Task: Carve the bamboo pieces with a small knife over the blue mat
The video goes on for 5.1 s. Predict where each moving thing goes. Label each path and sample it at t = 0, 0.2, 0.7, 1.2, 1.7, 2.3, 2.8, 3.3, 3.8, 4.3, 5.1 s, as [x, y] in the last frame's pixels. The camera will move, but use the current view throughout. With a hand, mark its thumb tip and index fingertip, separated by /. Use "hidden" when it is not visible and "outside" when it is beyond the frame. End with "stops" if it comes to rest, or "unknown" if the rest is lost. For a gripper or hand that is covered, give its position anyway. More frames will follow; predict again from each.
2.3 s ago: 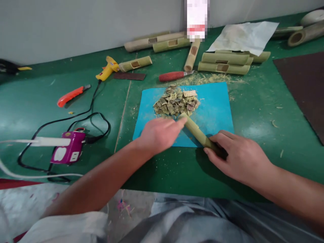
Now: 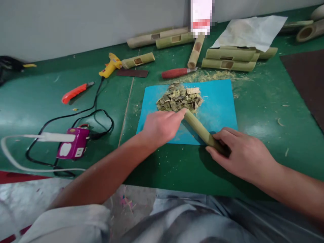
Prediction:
left hand: [169, 125]/[174, 117] [170, 128]/[176, 119] [170, 126]/[175, 119] [171, 128]/[177, 120] [169, 126]/[175, 118] [172, 130]/[179, 123] [172, 130]/[179, 122] [171, 129]/[177, 122] [171, 130]/[179, 122] [170, 126]/[175, 118] [172, 129]/[181, 121]

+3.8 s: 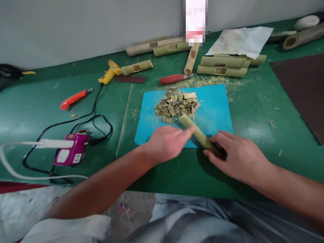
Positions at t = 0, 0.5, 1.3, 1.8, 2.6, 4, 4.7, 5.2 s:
left hand: [169, 132]/[176, 125] [168, 128]/[172, 120] [170, 131]/[178, 123] [168, 127]/[174, 118] [170, 128]/[176, 121] [168, 129]/[174, 120] [168, 131]/[175, 124] [173, 139]/[184, 131]
right hand: [193, 149]/[200, 150] [195, 149]/[197, 144] [196, 146]/[197, 145] [195, 149]/[199, 146] [196, 149]/[199, 148] [195, 149]/[198, 147] [195, 149]/[198, 149] [195, 149]/[199, 150]

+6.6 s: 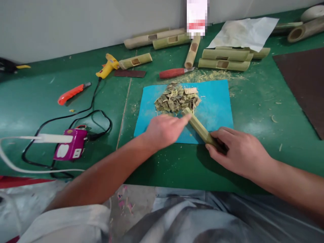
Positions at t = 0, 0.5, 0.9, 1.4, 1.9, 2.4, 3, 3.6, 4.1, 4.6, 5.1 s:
left hand: [171, 130]/[180, 123] [175, 132]/[183, 125] [174, 121]/[178, 116] [170, 118]/[174, 109] [174, 124]/[178, 121] [173, 123]/[176, 123] [171, 122]/[174, 120] [175, 127]/[176, 124] [173, 126]/[174, 125] [175, 127]/[175, 126] [175, 128]/[177, 125]

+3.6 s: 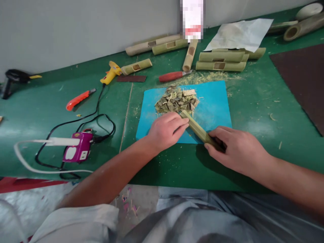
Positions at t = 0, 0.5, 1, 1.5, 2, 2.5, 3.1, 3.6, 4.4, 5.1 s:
left hand: [175, 127]/[176, 124] [173, 126]/[174, 125] [174, 127]/[175, 126] [175, 128]/[176, 125] [171, 125]/[171, 121] [176, 130]/[175, 129] [177, 131]/[178, 128] [178, 131]/[180, 127] [179, 130]/[182, 125] [179, 133]/[182, 129]

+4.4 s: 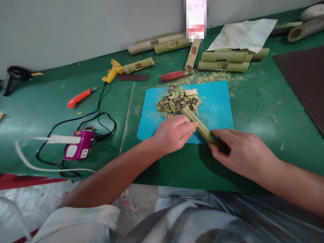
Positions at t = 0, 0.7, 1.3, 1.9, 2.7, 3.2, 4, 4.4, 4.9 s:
left hand: [180, 130]/[183, 125] [180, 133]/[183, 128] [171, 121]/[173, 117] [173, 125]/[176, 121] [174, 128]/[179, 124] [174, 130]/[180, 126] [174, 127]/[178, 122] stops

